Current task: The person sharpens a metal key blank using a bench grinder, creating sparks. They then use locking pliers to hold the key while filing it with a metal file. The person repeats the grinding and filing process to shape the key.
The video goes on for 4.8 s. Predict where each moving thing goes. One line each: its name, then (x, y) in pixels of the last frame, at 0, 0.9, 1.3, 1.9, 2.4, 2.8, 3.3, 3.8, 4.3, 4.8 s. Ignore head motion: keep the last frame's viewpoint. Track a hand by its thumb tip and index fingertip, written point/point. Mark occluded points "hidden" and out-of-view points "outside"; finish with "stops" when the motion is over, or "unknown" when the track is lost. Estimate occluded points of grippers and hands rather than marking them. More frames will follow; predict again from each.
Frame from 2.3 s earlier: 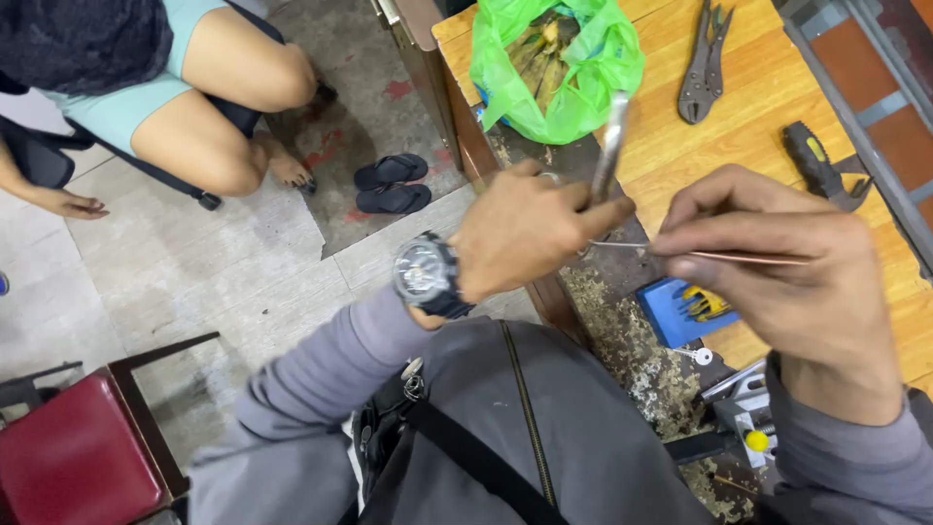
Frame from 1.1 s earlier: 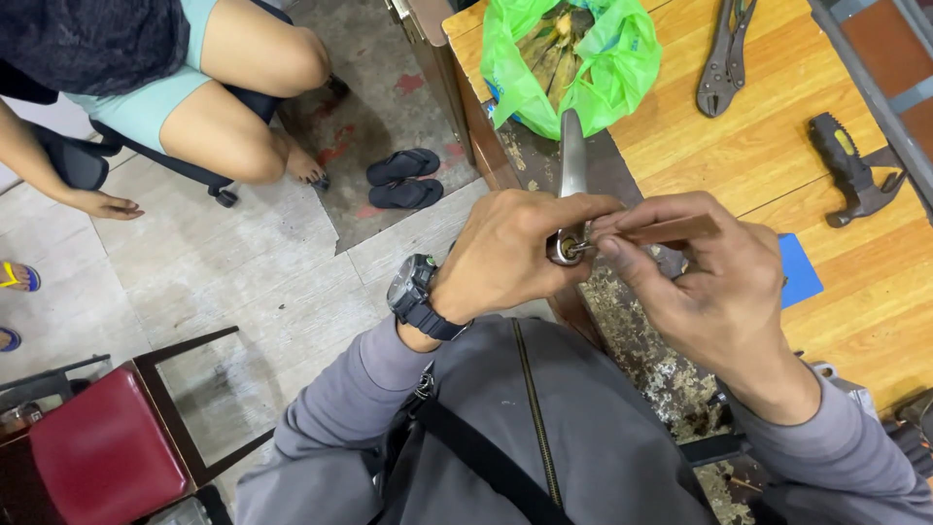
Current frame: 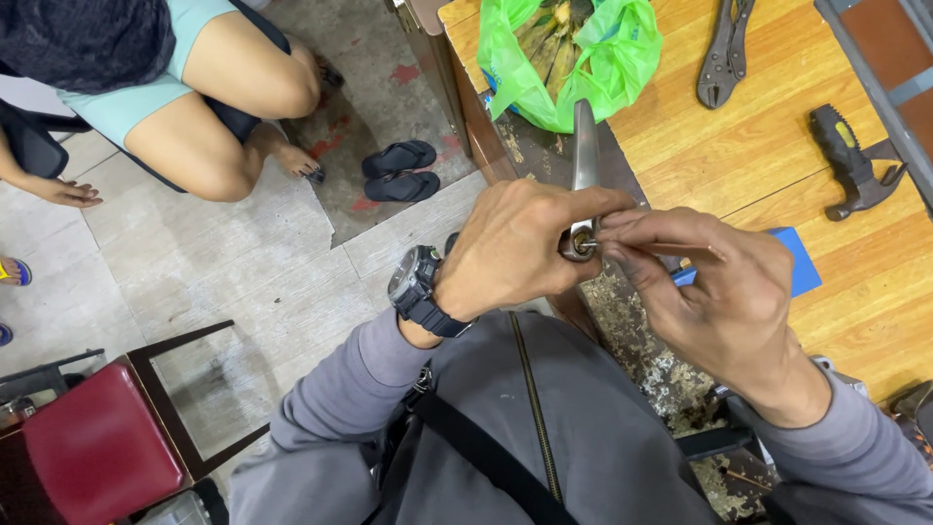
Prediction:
silver lever door handle lock: (583, 204) (587, 201) (584, 203) (583, 202) (594, 159) (629, 154) (612, 166) stops
thin pick with flat copper-pink handle: (656, 248) (674, 231) (666, 244) (648, 240) (823, 215) (784, 302) (732, 313) (702, 310) (685, 311) (682, 321)
left hand: (601, 247)/(628, 204) (608, 251)/(628, 205) (614, 254)/(627, 208) (600, 250)/(622, 203) (610, 210)/(605, 181) (648, 169)/(655, 160) (689, 280)/(707, 252) (683, 281)/(691, 267) (659, 293)/(669, 276) (636, 276)/(641, 263)
right hand: (613, 247)/(628, 230) (619, 233)/(644, 217) (617, 238)/(637, 228) (633, 231)/(623, 236) (772, 220)/(784, 205) (738, 282)/(782, 290) (697, 296)/(725, 301) (669, 309)/(708, 313) (675, 325)/(695, 324) (672, 333)/(691, 333)

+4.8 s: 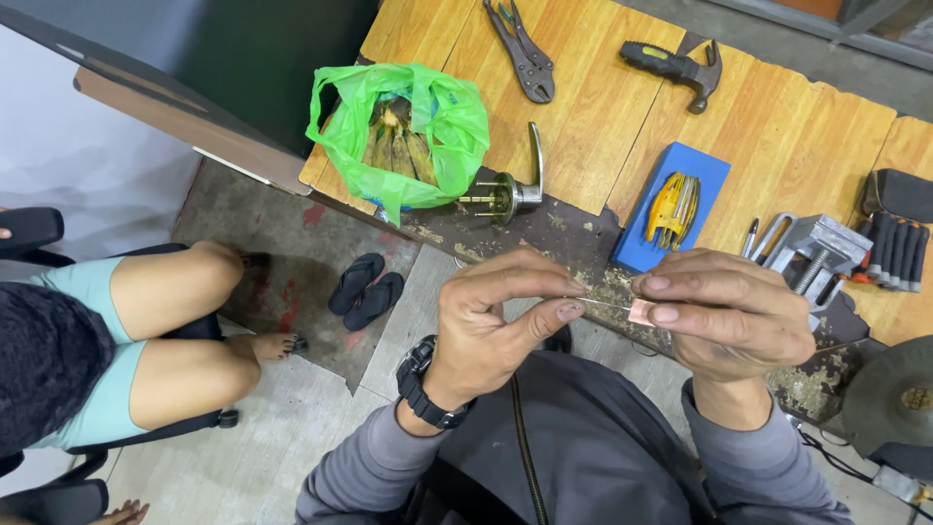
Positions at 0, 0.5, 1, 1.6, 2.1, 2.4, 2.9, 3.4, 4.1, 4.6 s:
thin pick with flat copper-pink handle: (641, 311) (640, 323) (597, 354) outside (878, 488) (878, 481) (867, 480) (875, 480) outside (910, 488)
left hand: (581, 306)/(577, 292) (576, 312)/(573, 299) (574, 314)/(575, 312) (605, 331)/(618, 309) (574, 325)/(606, 273) stops
right hand: (645, 319)/(657, 311) (633, 333)/(653, 325) (606, 359)/(595, 335) outside (892, 489)/(905, 486) (890, 479)/(905, 476) (877, 478)/(891, 474) (888, 478)/(902, 473) outside (906, 485)/(923, 493)

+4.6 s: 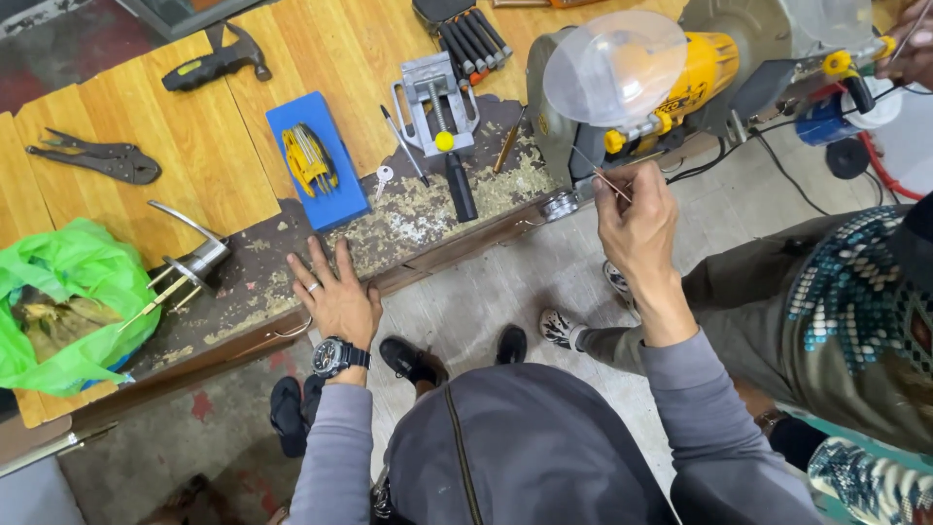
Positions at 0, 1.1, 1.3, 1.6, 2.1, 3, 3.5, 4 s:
thin pick with flat copper-pink handle: (605, 179) (614, 186) (607, 178) (611, 175) (626, 181) (617, 174) (621, 187) (604, 195)

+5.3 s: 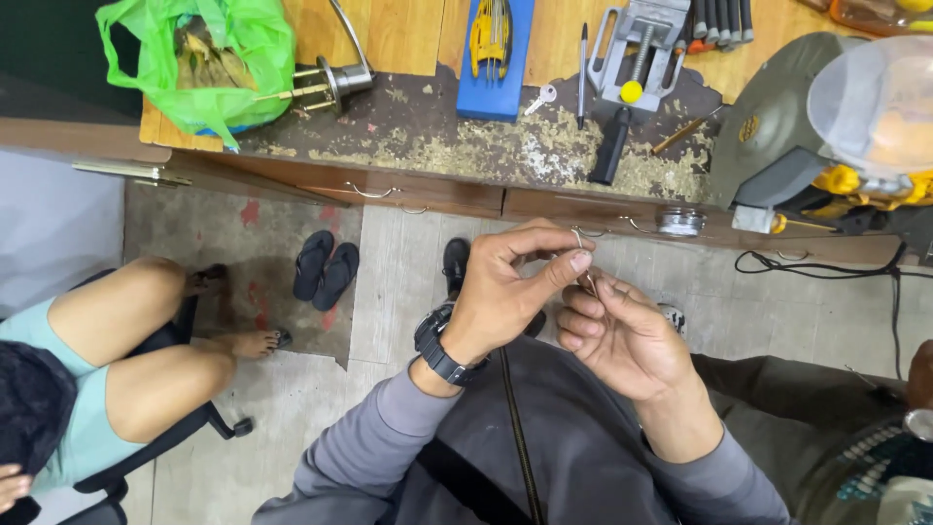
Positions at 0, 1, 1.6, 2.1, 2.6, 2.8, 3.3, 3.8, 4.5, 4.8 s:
thin pick with flat copper-pink handle: (589, 274) (576, 196) (575, 212) (567, 217) (477, 206) (440, 197) (420, 125) (429, 96) (432, 76) (432, 76)
thin pick with orange-brown handle: (681, 134) (681, 134) (681, 134) (681, 134) (681, 134) (681, 134) (683, 138) (647, 163) (689, 224) (717, 267)
left hand: (591, 259)/(593, 246) (510, 195)/(521, 178) (509, 212)/(519, 196) (505, 219)/(511, 199) (476, 194)/(481, 175) (438, 177)/(444, 159) (420, 112)/(421, 95) (434, 75)/(433, 57) (699, 195)/(714, 179) (727, 236)/(733, 214)
right hand: (599, 280)/(589, 286) (597, 215)/(600, 201) (604, 219)/(597, 208) (593, 224)/(583, 215) (567, 190)/(568, 180) (660, 147)/(666, 145) (666, 157)/(686, 149) (634, 189)/(643, 173) (657, 250)/(680, 243) (696, 275)/(705, 257)

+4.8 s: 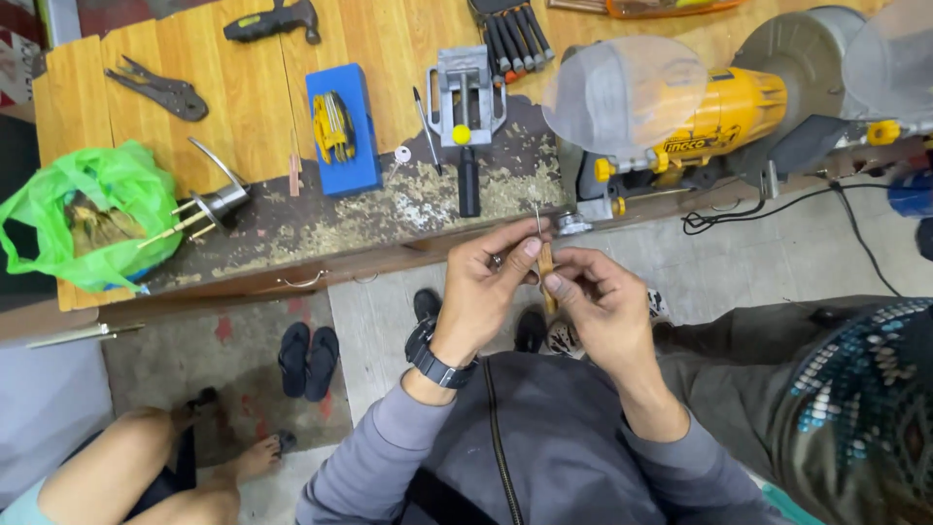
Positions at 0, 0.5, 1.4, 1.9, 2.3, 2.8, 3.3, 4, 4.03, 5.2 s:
thin pick with orange-brown handle: (547, 268) (618, 242) (612, 220) (609, 217) (609, 220) (619, 231) (493, 281) (435, 284) (434, 284) (320, 320)
left hand: (539, 240)/(543, 219) (520, 271)/(521, 245) (397, 274)/(350, 216) (395, 273)/(348, 215) (395, 273)/(348, 217) (393, 275)/(347, 217) (501, 290)/(494, 272) (463, 291)/(456, 277) (462, 291)/(455, 277) (334, 328)/(329, 317)
right hand: (546, 278)/(551, 258) (614, 239)/(610, 233) (608, 202)/(604, 198) (605, 200)/(601, 198) (606, 205)/(603, 200) (612, 216)/(608, 212) (507, 259)/(507, 255) (460, 262)/(459, 260) (459, 262)/(459, 260) (343, 317)/(345, 323)

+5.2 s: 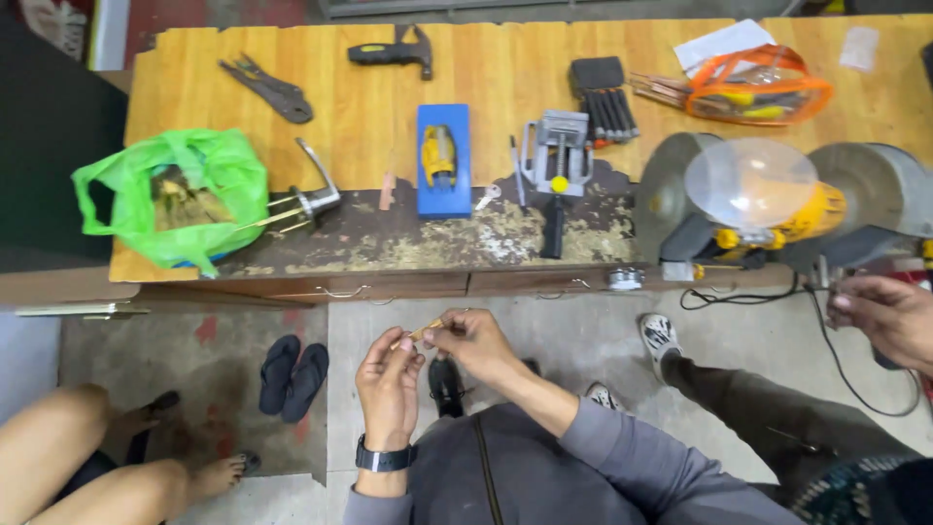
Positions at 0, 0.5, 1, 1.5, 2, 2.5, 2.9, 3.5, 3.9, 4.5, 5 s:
thin pick with orange-brown handle: (424, 331) (229, 350) (175, 308) (66, 275) (249, 340) (274, 322) (281, 328) (216, 325) (201, 321) (218, 295) (236, 287)
locking pliers: (271, 90) (271, 90) (282, 97) (274, 241) (352, 468) (329, 354) (343, 357) (344, 375) (335, 415) (320, 430) (344, 396)
left hand: (408, 343)/(401, 331) (217, 349)/(227, 337) (158, 302)/(160, 287) (34, 257)/(58, 236) (225, 315)/(261, 312) (230, 308)/(274, 309) (231, 319)/(280, 315) (161, 309)/(219, 307) (150, 294)/(204, 307) (162, 267)/(235, 280) (183, 256)/(245, 280)
right hand: (424, 333)/(424, 339) (355, 299)/(354, 290) (275, 100)/(300, 80) (275, 221)/(280, 238) (428, 500)/(404, 470) (411, 330)/(385, 320) (390, 356)/(368, 332) (397, 409)/(364, 394) (409, 427)/(347, 409) (395, 441)/(322, 415) (400, 418)/(367, 419)

